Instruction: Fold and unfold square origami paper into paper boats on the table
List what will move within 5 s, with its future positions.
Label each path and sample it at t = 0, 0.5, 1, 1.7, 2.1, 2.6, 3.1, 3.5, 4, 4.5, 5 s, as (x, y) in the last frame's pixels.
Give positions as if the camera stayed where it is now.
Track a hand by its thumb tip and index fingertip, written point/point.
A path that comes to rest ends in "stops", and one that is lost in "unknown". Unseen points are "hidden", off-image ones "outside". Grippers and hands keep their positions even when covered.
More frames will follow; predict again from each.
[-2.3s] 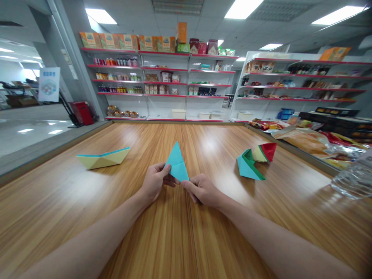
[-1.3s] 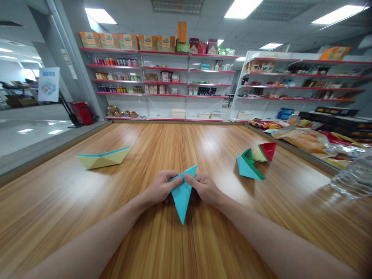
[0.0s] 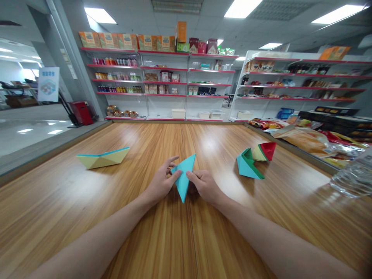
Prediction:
light blue origami paper: (184, 176) (182, 168) (181, 166) (183, 165) (183, 165) (179, 165) (180, 165) (183, 165) (183, 164) (182, 161) (181, 161)
left hand: (182, 170)/(180, 159) (179, 170)/(175, 157) (176, 169)/(171, 158) (176, 169)/(172, 155) (175, 169)/(170, 157) (176, 170)/(170, 155) (175, 168)/(173, 154) (171, 166)/(172, 154) (172, 164)/(173, 157) (171, 166)/(170, 160) (170, 165)/(170, 161)
right hand: (187, 173)/(192, 188) (187, 173)/(191, 170) (187, 174)/(191, 161) (189, 173)/(193, 157) (190, 172)/(194, 156) unknown

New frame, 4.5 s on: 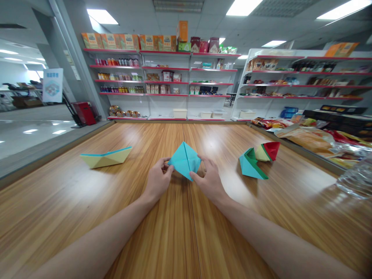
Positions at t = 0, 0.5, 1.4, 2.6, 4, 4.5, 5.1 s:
light blue origami paper: (185, 161) (184, 161) (183, 174) (185, 178) (189, 177) stops
left hand: (174, 166)/(173, 160) (172, 165)/(172, 161) (187, 177)/(191, 173) (179, 175)/(183, 181) (182, 181)/(196, 180) (180, 176)/(187, 161) (182, 178)/(190, 174)
right hand: (193, 172)/(197, 156) (190, 173)/(195, 155) (182, 185)/(177, 172) (192, 178)/(182, 172) (182, 185)/(185, 171) (181, 187)/(184, 168) (181, 185)/(188, 174)

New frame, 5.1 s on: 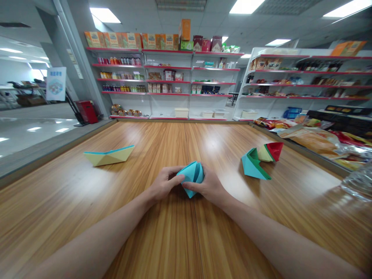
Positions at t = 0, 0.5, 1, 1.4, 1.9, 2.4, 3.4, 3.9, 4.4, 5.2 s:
left hand: (186, 177)/(193, 173) (187, 172)/(188, 177) (191, 178)/(191, 176) (191, 178)/(188, 180) (189, 176)/(189, 180) (187, 175)/(188, 181) (185, 169)/(188, 168) (185, 172)/(186, 171) (183, 169)/(179, 166) (187, 172)/(186, 169)
right hand: (184, 184)/(191, 173) (184, 187)/(189, 169) (186, 183)/(189, 170) (185, 184)/(187, 177) (188, 180)/(189, 182) (187, 179)/(189, 183) (186, 179)/(185, 169) (187, 179)/(185, 182) (189, 174)/(183, 169) (191, 172)/(188, 174)

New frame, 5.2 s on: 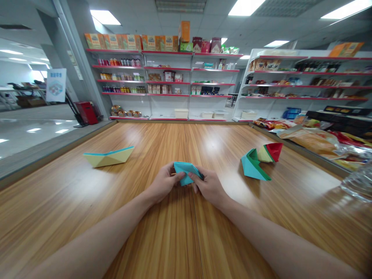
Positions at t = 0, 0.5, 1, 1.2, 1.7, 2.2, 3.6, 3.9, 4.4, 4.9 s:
left hand: (187, 173)/(186, 171) (184, 169)/(185, 168) (187, 173)/(188, 172) (188, 173)/(189, 173) (188, 175)/(188, 176) (187, 174)/(188, 174) (186, 171)/(186, 163) stops
right hand: (191, 173)/(187, 176) (187, 178)/(196, 190) (186, 178)/(195, 191) (188, 175)/(195, 187) (189, 175)/(194, 183) (189, 175)/(193, 183) (190, 176)/(189, 162) stops

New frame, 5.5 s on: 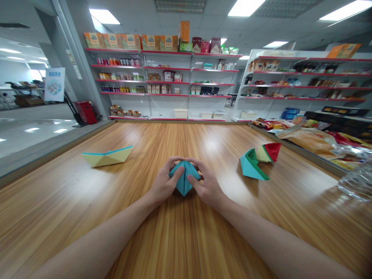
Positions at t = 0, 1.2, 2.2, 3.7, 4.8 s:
light blue origami paper: (185, 177) (183, 179) (178, 178) (179, 166) (181, 184)
left hand: (183, 168)/(184, 162) (182, 169)/(181, 161) (171, 160)/(174, 160) (177, 163)/(181, 163) (187, 174)/(190, 165)
right hand: (189, 176)/(187, 160) (189, 177)/(190, 162) (189, 176)/(193, 175) (189, 173)/(191, 185) (185, 182)/(185, 183)

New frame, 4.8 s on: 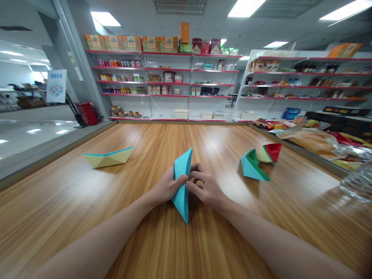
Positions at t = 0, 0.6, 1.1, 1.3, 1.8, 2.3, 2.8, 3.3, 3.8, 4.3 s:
light blue origami paper: (182, 184) (183, 185) (183, 185) (183, 185) (183, 188) (181, 185) (182, 197) (181, 195) (176, 187) (178, 190)
left hand: (188, 175)/(191, 165) (184, 169)/(192, 166) (182, 169)/(194, 168) (182, 169)/(195, 171) (190, 175)/(190, 168) (186, 169)/(183, 179) (183, 166)/(179, 183) (181, 162)/(174, 180) (172, 160)/(170, 176) (179, 161)/(175, 178)
right hand: (186, 183)/(186, 184) (187, 181)/(187, 185) (187, 181)/(186, 188) (185, 183)/(189, 197) (189, 183)/(185, 186) (187, 176)/(187, 185) (182, 188)/(190, 201) (177, 200)/(193, 209) (177, 209)/(188, 217) (180, 192)/(188, 207)

